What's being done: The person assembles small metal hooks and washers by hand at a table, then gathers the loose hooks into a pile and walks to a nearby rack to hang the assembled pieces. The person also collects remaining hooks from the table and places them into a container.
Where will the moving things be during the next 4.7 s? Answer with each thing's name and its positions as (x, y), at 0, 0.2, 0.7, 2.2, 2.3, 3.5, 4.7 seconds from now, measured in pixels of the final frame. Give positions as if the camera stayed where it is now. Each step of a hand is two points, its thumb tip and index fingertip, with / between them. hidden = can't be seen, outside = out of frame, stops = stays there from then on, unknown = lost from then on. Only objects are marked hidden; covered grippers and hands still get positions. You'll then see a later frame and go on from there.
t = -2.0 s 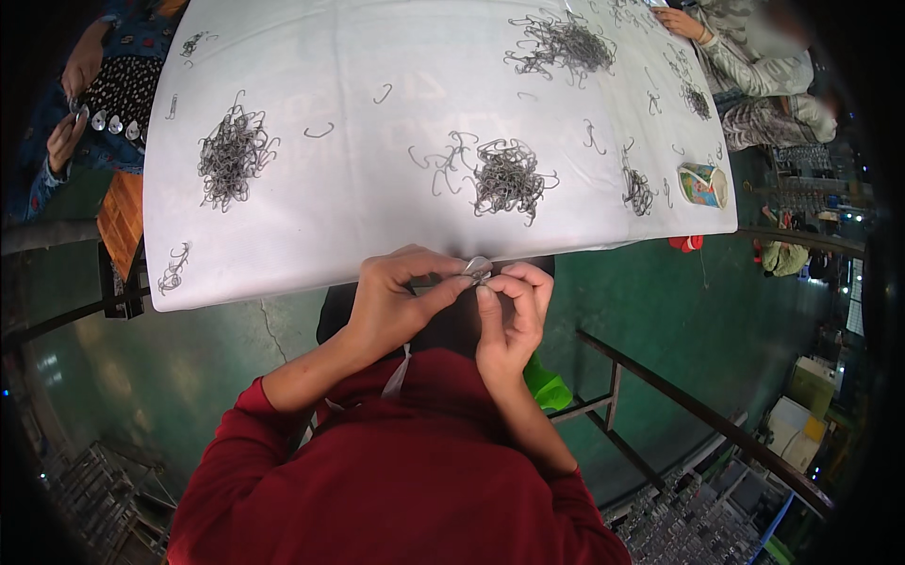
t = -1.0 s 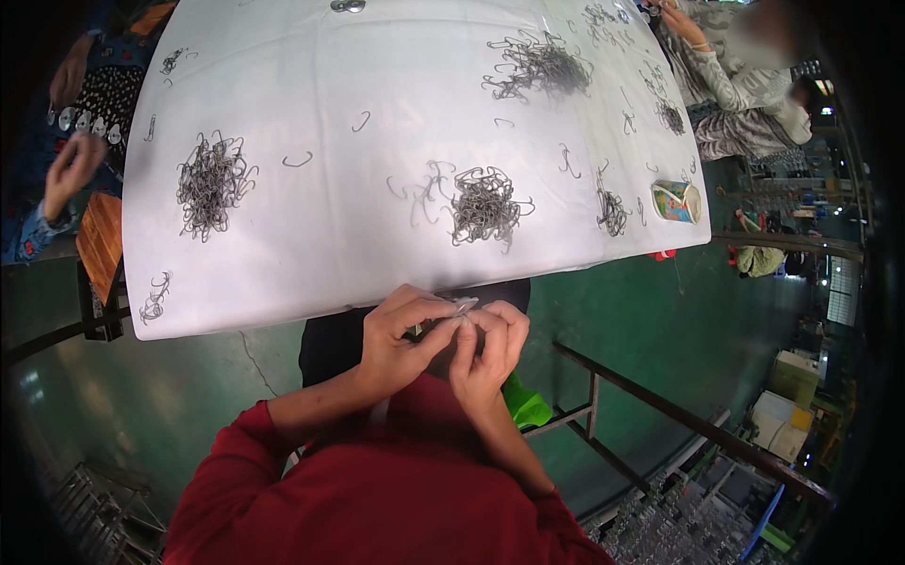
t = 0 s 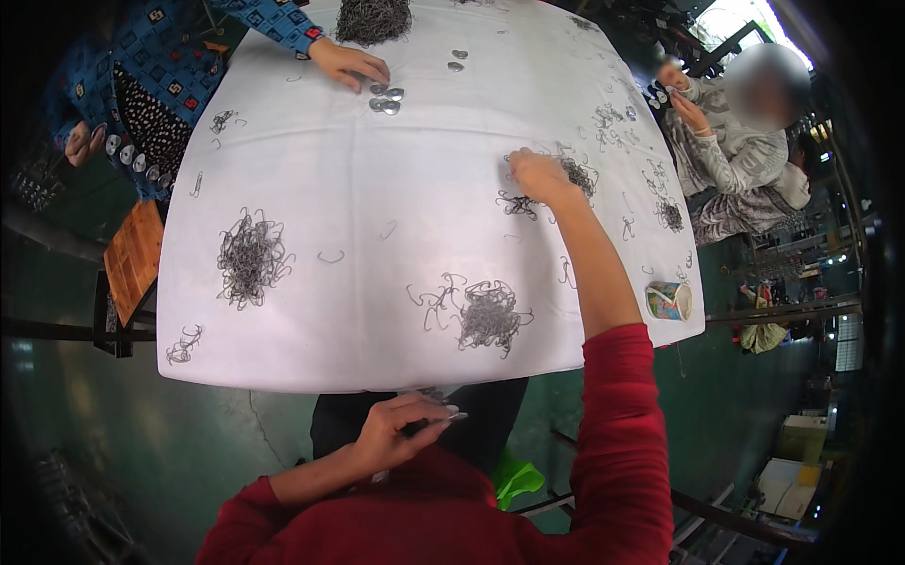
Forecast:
chain of metal washers and hooks: (441, 405) (445, 398) (455, 379) (424, 404) (423, 404) (452, 407) (508, 411)
shiny metal washer: hidden hidden hidden (404, 198) (413, 238) (474, 423) (510, 422)
single metal hook: hidden (522, 187) (459, 412) hidden hidden hidden hidden
single metal hook: hidden hidden hidden hidden hidden (553, 218) (529, 418)
left hand: (441, 426)/(448, 413) (436, 420)/(441, 408) (432, 410)/(434, 401) (402, 175)/(396, 171) (411, 241)/(409, 241) (461, 432)/(471, 420) (493, 426)/(502, 418)
right hand: (520, 173)/(519, 169) (524, 193)/(527, 188) (468, 404)/(471, 402) (441, 431)/(445, 429) (440, 428)/(445, 425) (555, 218)/(560, 220) (523, 427)/(526, 425)

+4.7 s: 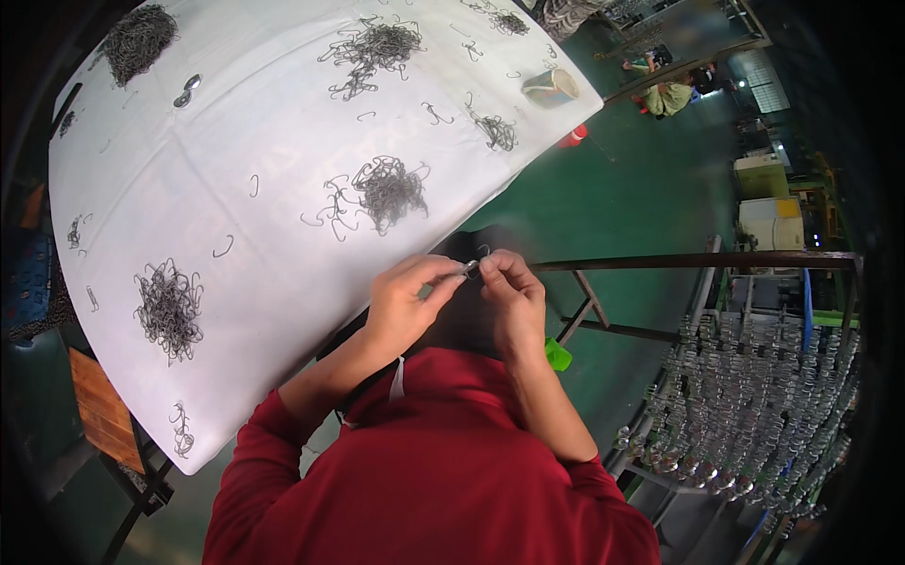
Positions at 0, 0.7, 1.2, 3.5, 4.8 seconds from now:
chain of metal washers and hooks: (471, 268) (620, 259) (755, 378) (699, 475) hidden
shiny metal washer: (470, 267) (773, 275) hidden hidden hidden
left hand: (458, 281)/(459, 268) (432, 212)/(441, 205) (459, 194)/(488, 181) (446, 181)/(459, 183) unknown
right hand: (485, 265)/(486, 261) (798, 295)/(796, 280) unknown

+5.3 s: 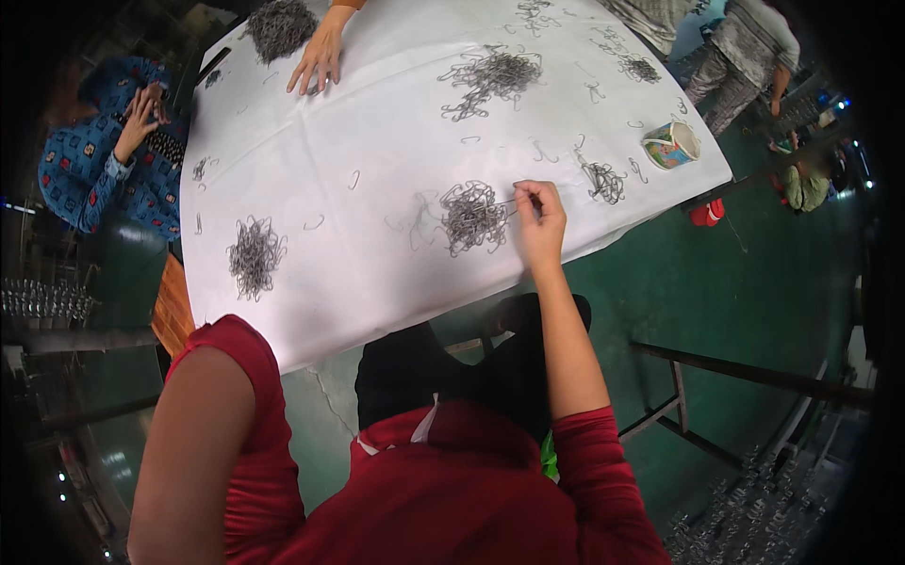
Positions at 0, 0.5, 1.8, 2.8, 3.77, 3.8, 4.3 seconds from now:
dense pile of metal hooks: (254, 254) (254, 254) (289, 161) (453, 65) (469, 62) (473, 57) (462, 60)
loose pile of metal hooks: (492, 78) (492, 78) (492, 78) (492, 78) (501, 78) (503, 73) (469, 71)
right hand: (519, 193)/(519, 188) (522, 194)/(521, 190) (512, 205)/(511, 203) (509, 204)/(509, 203) (505, 217)/(504, 211) (505, 218)/(503, 211) (499, 221)/(499, 207)

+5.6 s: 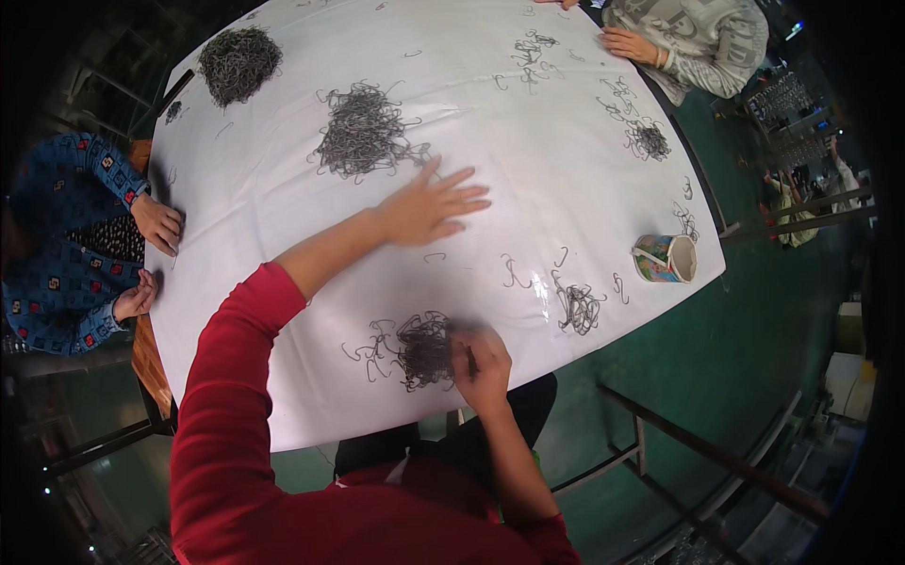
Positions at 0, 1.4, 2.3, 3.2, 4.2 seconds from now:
left hand: (462, 225)/(485, 202) (316, 366)/(308, 344) (315, 368)/(306, 345) (316, 358)/(301, 337) (213, 445)/(203, 438)
right hand: (461, 343)/(460, 337) (552, 248)/(562, 247) (463, 267)/(456, 241) (558, 269)/(573, 253) (289, 250)/(285, 225)

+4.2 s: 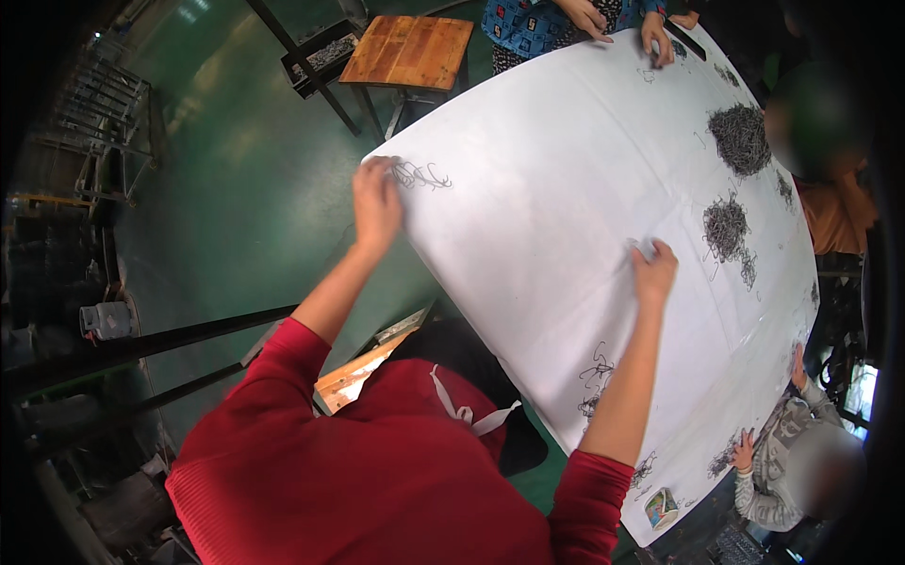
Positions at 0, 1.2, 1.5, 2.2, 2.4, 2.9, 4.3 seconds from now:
small bunch of metal hooks: (413, 174) (454, 174) (436, 178) (409, 187) (463, 208) (621, 369) (656, 422)
left hand: (392, 180)/(395, 163) (400, 154)/(426, 155) (414, 158)/(452, 156) (394, 164)/(426, 158) (458, 182)/(490, 187) (638, 336)/(646, 349) (668, 401)/(668, 415)
right hand: (638, 248)/(657, 240) (455, 186)/(461, 177) (445, 179)/(447, 167) (471, 210)/(479, 211) (476, 223)/(491, 212) (616, 491)/(625, 496) (668, 448)/(661, 451)

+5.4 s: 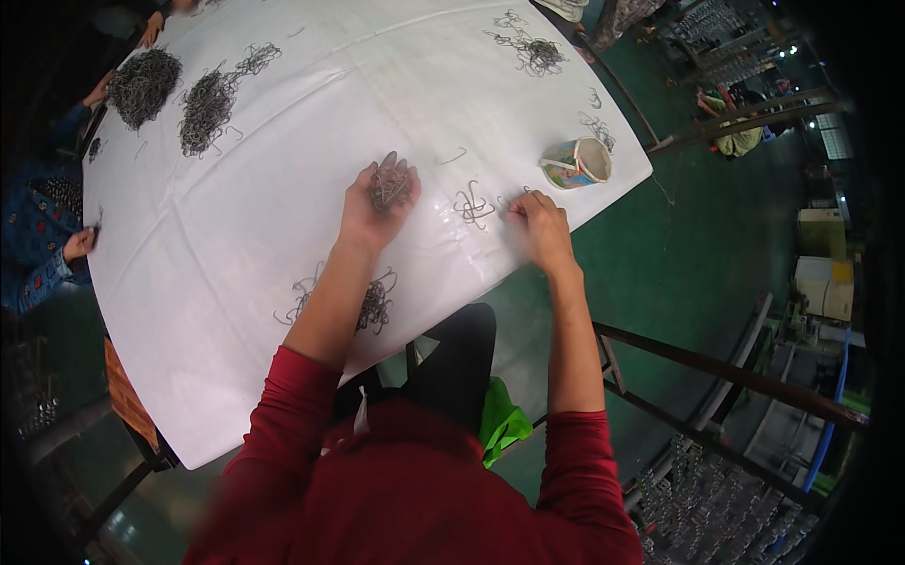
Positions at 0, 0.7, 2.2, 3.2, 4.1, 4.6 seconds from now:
small bunch of metal hooks: (387, 186) (399, 189) (437, 162) (375, 203) (366, 186) (353, 208)
small tangle of metal hooks: (392, 184) (401, 186) (444, 160) (377, 200) (368, 182) (355, 205)
sparse cluster of metal hooks: (598, 130) (598, 130) (593, 131) (445, 143) (445, 143) (425, 167)
left hand: (376, 165)/(394, 157) (383, 166)/(404, 160) (426, 130)/(447, 129) (364, 169)/(386, 162) (355, 161)/(376, 160) (340, 181)/(360, 174)
right hand: (506, 224)/(512, 212) (473, 198)/(480, 194) (586, 149)/(596, 124) (400, 200)/(384, 197) (478, 87)/(484, 87) (433, 189)/(444, 154)

